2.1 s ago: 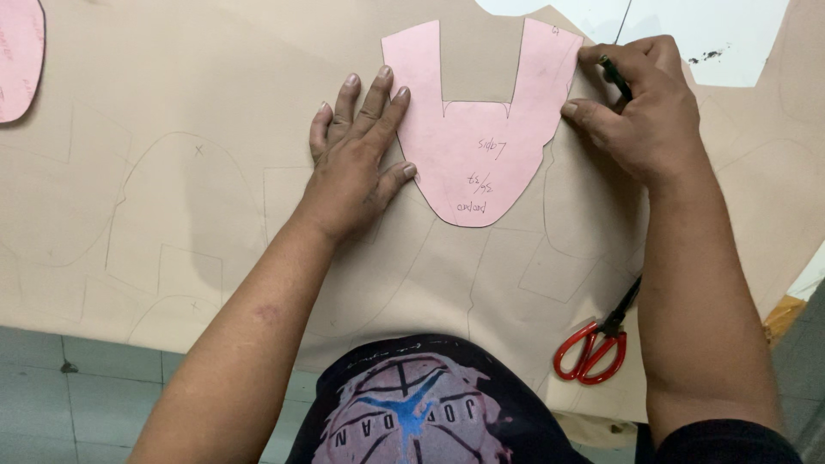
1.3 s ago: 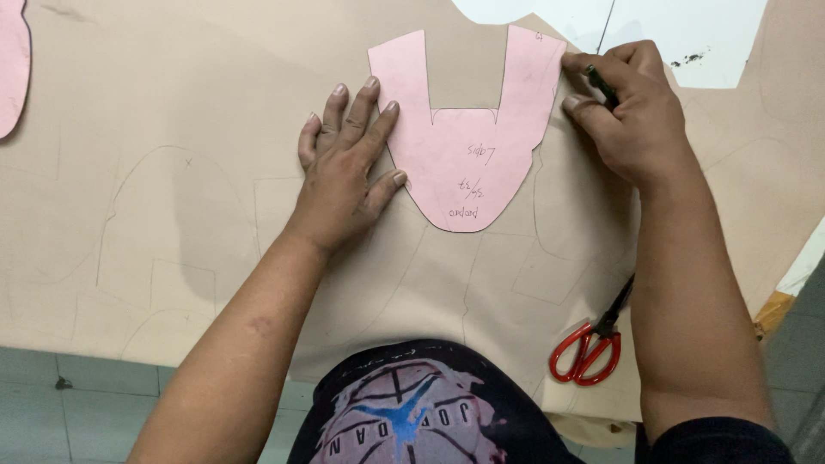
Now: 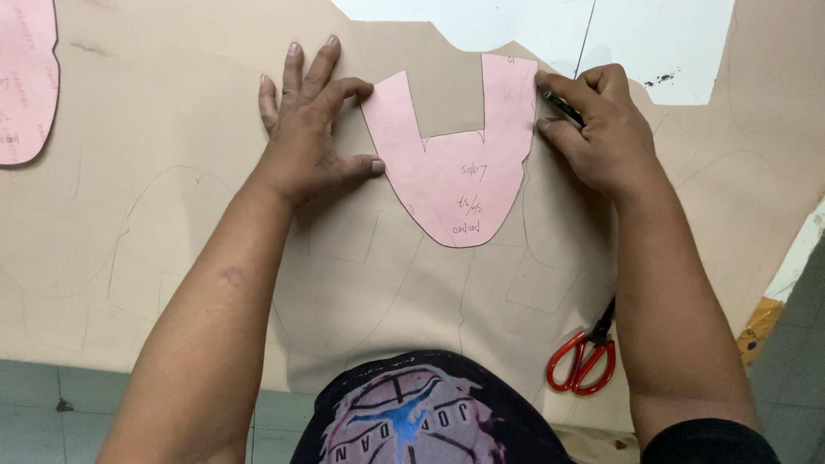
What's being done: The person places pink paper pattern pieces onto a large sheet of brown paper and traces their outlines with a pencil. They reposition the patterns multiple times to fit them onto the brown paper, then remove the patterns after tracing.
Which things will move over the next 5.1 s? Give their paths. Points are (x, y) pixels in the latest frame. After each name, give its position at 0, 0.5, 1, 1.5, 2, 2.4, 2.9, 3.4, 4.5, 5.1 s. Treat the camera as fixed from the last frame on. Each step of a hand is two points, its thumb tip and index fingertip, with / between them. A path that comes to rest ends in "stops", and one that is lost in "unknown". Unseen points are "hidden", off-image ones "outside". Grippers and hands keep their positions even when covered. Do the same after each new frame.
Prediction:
dark green pencil: (563, 107) (541, 196) (443, 235) (564, 163) (538, 193) (532, 216) (545, 211) (524, 216) (532, 216) (510, 207)
left hand: (385, 178)/(371, 99) (386, 171)/(369, 94) (357, 112)/(362, 55) (401, 195)/(383, 119) (379, 149)/(359, 86) (387, 105)/(372, 77) (389, 85)/(375, 62) (377, 88)/(364, 67) (388, 77)/(369, 64) (385, 84)/(367, 77)
right hand: (543, 127)/(548, 81) (494, 198)/(499, 185) (429, 228)/(442, 178) (537, 161)/(538, 145) (509, 219)/(541, 186) (487, 232)/(524, 188) (526, 206)/(530, 178) (486, 223)/(518, 178) (496, 221)/(521, 184) (478, 243)/(515, 194)

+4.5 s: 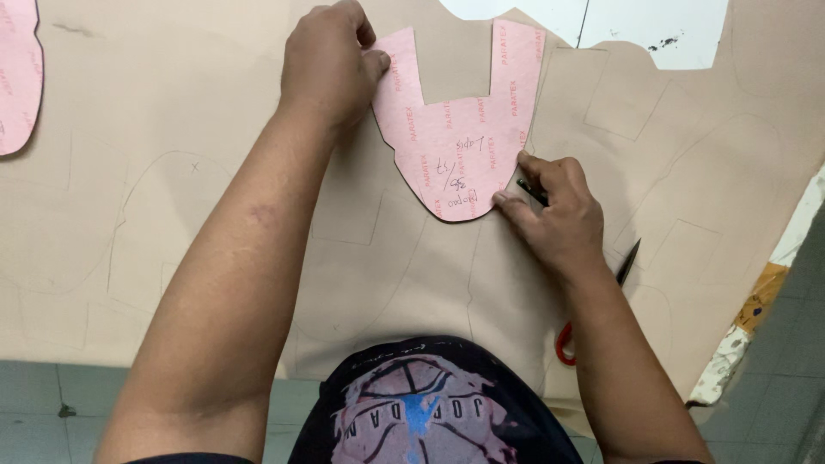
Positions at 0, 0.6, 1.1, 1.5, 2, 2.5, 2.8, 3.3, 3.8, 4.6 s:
dark green pencil: (534, 193) (511, 186) (508, 136) (506, 132) (511, 140) (525, 135) (549, 126) (543, 132) (570, 124) (571, 118)
left hand: (383, 55)/(364, 42) (380, 63)/(362, 56) (378, 71)/(361, 61) (380, 76)/(363, 57) (380, 74)/(366, 68) (380, 69)/(367, 65) (380, 67)/(366, 62) (384, 65)/(366, 55) (436, 190)/(393, 95) (416, 188)/(397, 101)
right hand: (497, 200)/(522, 161) (481, 223)/(516, 172) (491, 189)/(506, 99) (493, 193)/(513, 78) (492, 199)/(517, 85) (517, 167)/(514, 90) (545, 145)/(520, 90) (509, 182)/(523, 89) (529, 148)/(537, 93) (527, 141)/(540, 90)

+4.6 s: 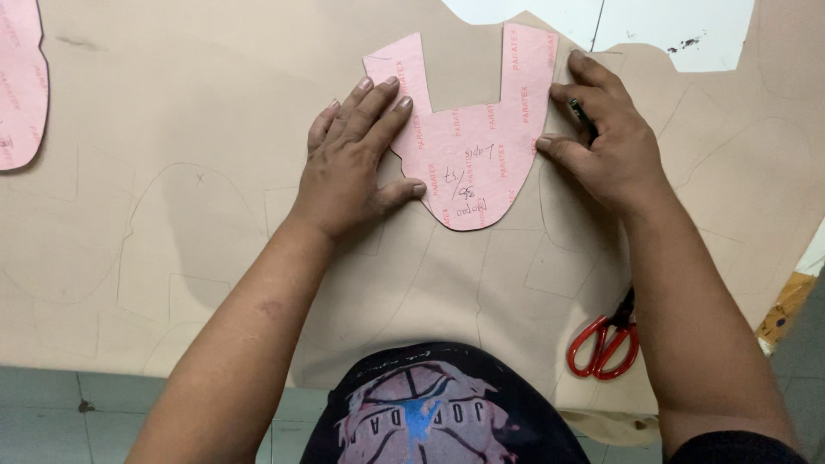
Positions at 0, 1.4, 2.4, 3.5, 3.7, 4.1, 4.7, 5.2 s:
pink U-shaped paper pattern (size 36/37): (467, 140) (470, 145) (488, 142) (484, 145) stops
dark green pencil: (584, 120) (551, 137) (504, 31) (481, 16) (486, 67) (552, 76) outside outside
left hand: (423, 193)/(404, 105) (437, 175)/(496, 110) (462, 191)/(501, 90) (449, 163)/(442, 117) (445, 171)/(438, 140) (446, 169)/(464, 133) (450, 175)/(515, 72) (438, 164)/(521, 67)
right hand: (538, 144)/(551, 92) (533, 156)/(539, 104) (486, 42)/(483, 37) (455, 26)/(463, 18) (462, 75)/(470, 62) (530, 84)/(540, 84) outside/(537, 0) outside

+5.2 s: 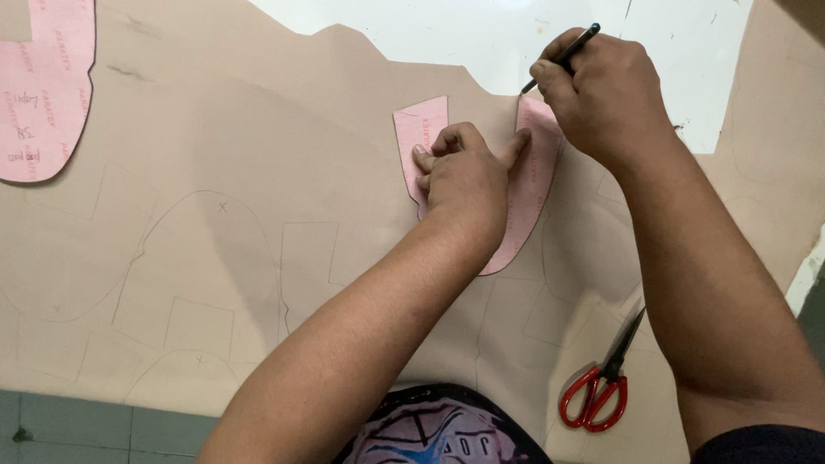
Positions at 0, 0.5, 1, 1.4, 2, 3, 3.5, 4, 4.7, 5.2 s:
pink U-shaped paper pattern (size 36/37): (485, 193) (483, 194) (478, 194) (476, 187) (479, 184) (499, 180) (504, 179) (504, 180) (491, 184) (373, 226)
dark green pencil: (559, 59) (610, 76) (626, 110) (599, 214) (528, 297) (483, 179) (440, 171) (421, 88) (529, 187) (603, 252)
left hand: (443, 209)/(525, 129) (438, 210)/(522, 130) (443, 216)/(520, 144) (452, 233)/(518, 175) (446, 218)/(456, 159) (499, 208)/(494, 190) (487, 240)/(499, 205) (477, 215)/(485, 174) (452, 200)/(412, 172) (336, 269)/(333, 251)
right hand: (538, 64)/(547, 65) (586, 78)/(585, 87) (608, 111)/(600, 110) (581, 208)/(579, 203) (509, 287)/(517, 282) (463, 186)/(466, 177) (421, 184)/(434, 177) (371, 73)/(384, 74) (529, 200)/(526, 169) (599, 265)/(598, 241)

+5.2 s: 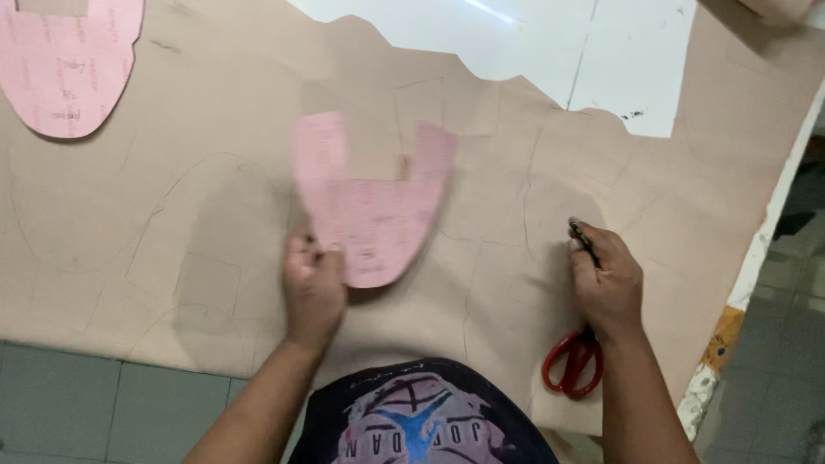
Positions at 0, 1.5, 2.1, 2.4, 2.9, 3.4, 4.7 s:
pink U-shaped paper pattern (size 36/37): (371, 210) (215, 210) (202, 197) (210, 196) (225, 211) (244, 404) (226, 451)
dark green pencil: (583, 240) (628, 369) (670, 373) (671, 374) (615, 390) (633, 378) (618, 421)
left hand: (335, 249)/(333, 233) (188, 247)/(132, 225) (177, 252)/(125, 221) (181, 244)/(126, 211) (199, 232)/(167, 196) (213, 417)/(217, 389) (203, 442)/(215, 425)
right hand: (579, 252)/(578, 230) (627, 366)/(643, 358) (670, 355)/(687, 363) (667, 356)/(688, 359) (582, 368)/(638, 361) (588, 351)/(674, 344) (583, 389)/(593, 384)

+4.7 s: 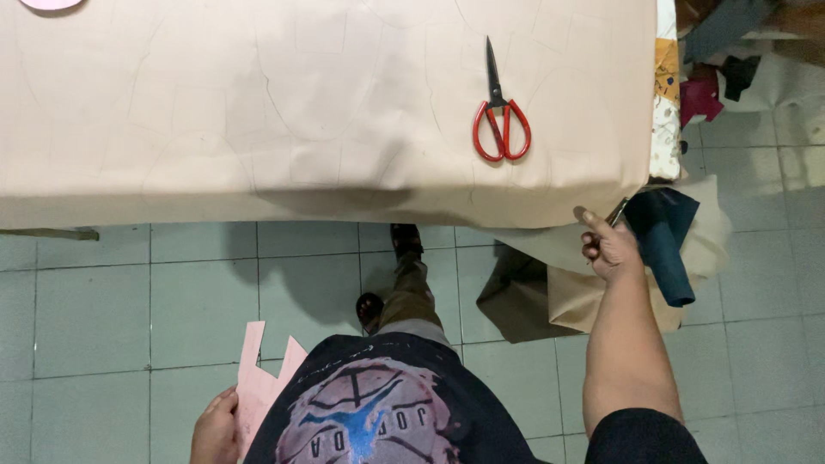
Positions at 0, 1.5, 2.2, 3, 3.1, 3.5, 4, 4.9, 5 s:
pink U-shaped paper pattern (size 36/37): (262, 389) (263, 369) (225, 346) (267, 170) (285, 140) (307, 175) (351, 93) outside outside
dark green pencil: (616, 214) (627, 217) (519, 104) (500, 77) (458, 96) (389, 121) (415, 17) (334, 69) (307, 89)
left hand: (236, 378)/(246, 368) (240, 356)/(255, 364) (221, 312)/(249, 314) (229, 205)/(229, 189) (250, 177)/(240, 156) (307, 179)/(332, 176) (261, 199)/(270, 194) (276, 74)/(283, 74) (260, 40)/(255, 22)
right hand: (575, 197)/(584, 195) (600, 196)/(611, 195) (500, 107)/(511, 114) (480, 75)/(484, 70) (435, 103)/(426, 104) (375, 137)/(362, 121) (381, 29)/(389, 2) (303, 69)/(302, 82) (287, 87)/(289, 104)

